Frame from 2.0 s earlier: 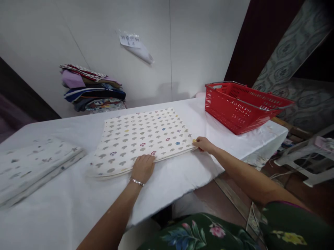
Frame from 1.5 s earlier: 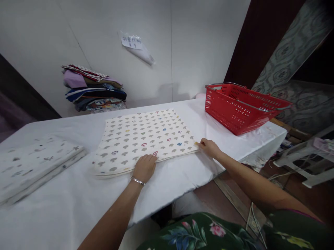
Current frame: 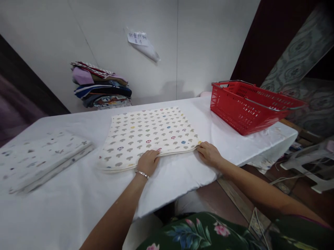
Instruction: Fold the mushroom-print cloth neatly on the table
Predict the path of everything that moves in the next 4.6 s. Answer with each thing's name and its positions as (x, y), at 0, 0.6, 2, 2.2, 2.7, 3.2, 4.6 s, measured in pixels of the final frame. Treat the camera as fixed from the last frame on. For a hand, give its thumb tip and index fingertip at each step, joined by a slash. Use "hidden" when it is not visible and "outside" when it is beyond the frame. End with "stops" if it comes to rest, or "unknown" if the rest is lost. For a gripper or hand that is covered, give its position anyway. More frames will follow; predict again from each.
right hand: (199, 152)/(198, 153) (202, 153)/(202, 155) (196, 151)/(197, 154) (197, 151)/(198, 154) (195, 152)/(195, 153) (199, 154)/(199, 155) (205, 146)/(202, 146)

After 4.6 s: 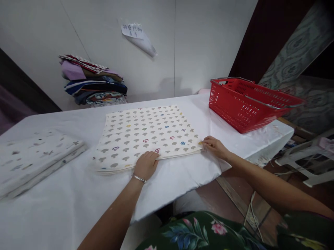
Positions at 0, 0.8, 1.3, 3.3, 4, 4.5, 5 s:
white mushroom-print cloth: (146, 133) (145, 134) (147, 134) (152, 146) (156, 143) stops
left hand: (157, 159)/(159, 157) (157, 160)/(160, 157) (156, 161)/(160, 158) (85, 216)/(102, 198) (121, 127)/(115, 125) (111, 123)/(104, 124) (108, 120)/(107, 122)
right hand: (204, 144)/(201, 145) (200, 146)/(204, 147) (201, 146)/(204, 149) (208, 155)/(205, 149) (175, 118)/(177, 114) (174, 111)/(178, 110) (172, 108)/(173, 107)

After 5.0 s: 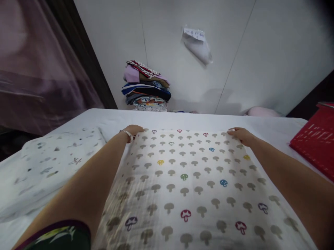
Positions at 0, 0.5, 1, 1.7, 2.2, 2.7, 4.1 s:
white mushroom-print cloth: (194, 179) (194, 179) (194, 180) (188, 188) (193, 199) (194, 203) (204, 209)
left hand: (146, 129)/(144, 130) (149, 130)/(147, 125) (159, 137)/(156, 129) (142, 176)/(142, 161) (104, 245)/(118, 214) unknown
right hand: (226, 132)/(227, 130) (221, 132)/(224, 126) (212, 141)/(211, 132) (253, 185)/(251, 170) outside/(304, 240) outside outside

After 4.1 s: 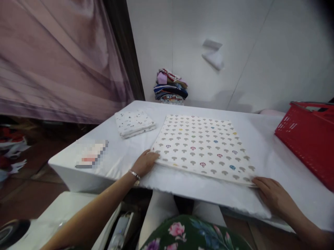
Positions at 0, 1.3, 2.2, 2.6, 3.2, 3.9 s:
white mushroom-print cloth: (201, 143) (201, 142) (201, 142) (201, 140) (199, 139) (199, 136)
left hand: (154, 161)/(160, 157) (159, 161)/(165, 160) (163, 134)/(162, 135) (173, 124)/(171, 124) (173, 120)/(172, 120) (177, 128)/(175, 122)
right hand: (261, 190)/(253, 182) (251, 183)/(242, 178) (261, 156)/(253, 151) (237, 132)/(235, 131) (229, 125)/(229, 123) (220, 130)/(221, 124)

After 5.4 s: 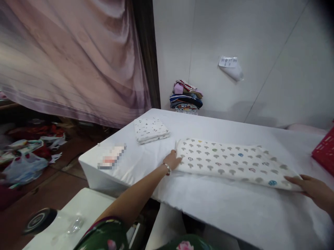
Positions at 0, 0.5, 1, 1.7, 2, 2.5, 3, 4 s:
white mushroom-print cloth: (229, 161) (230, 164) (229, 163) (216, 162) (214, 162) (213, 164) (210, 163) (213, 165)
left hand: (179, 156)/(175, 151) (191, 162)/(186, 151) (190, 153)/(187, 148) (186, 139)/(184, 140) (185, 139)/(181, 144) (183, 139)/(179, 146) (183, 140)/(178, 145) (182, 142)/(174, 143)

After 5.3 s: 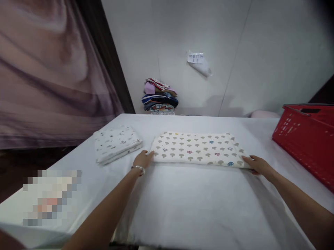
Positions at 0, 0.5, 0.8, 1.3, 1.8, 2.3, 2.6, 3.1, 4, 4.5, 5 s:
white mushroom-print cloth: (197, 149) (202, 160) (204, 166) (206, 165) (206, 165) (203, 166) (202, 165) (194, 164) (194, 167) stops
left hand: (153, 151)/(148, 152) (151, 167)/(147, 165) (149, 175)/(145, 172) (161, 159)/(158, 152) (158, 148)/(156, 145) (158, 145)/(158, 146) (159, 144)/(159, 145) (159, 141)/(160, 142) (157, 150)/(160, 149) (157, 144)/(158, 142) (159, 144)/(159, 141)

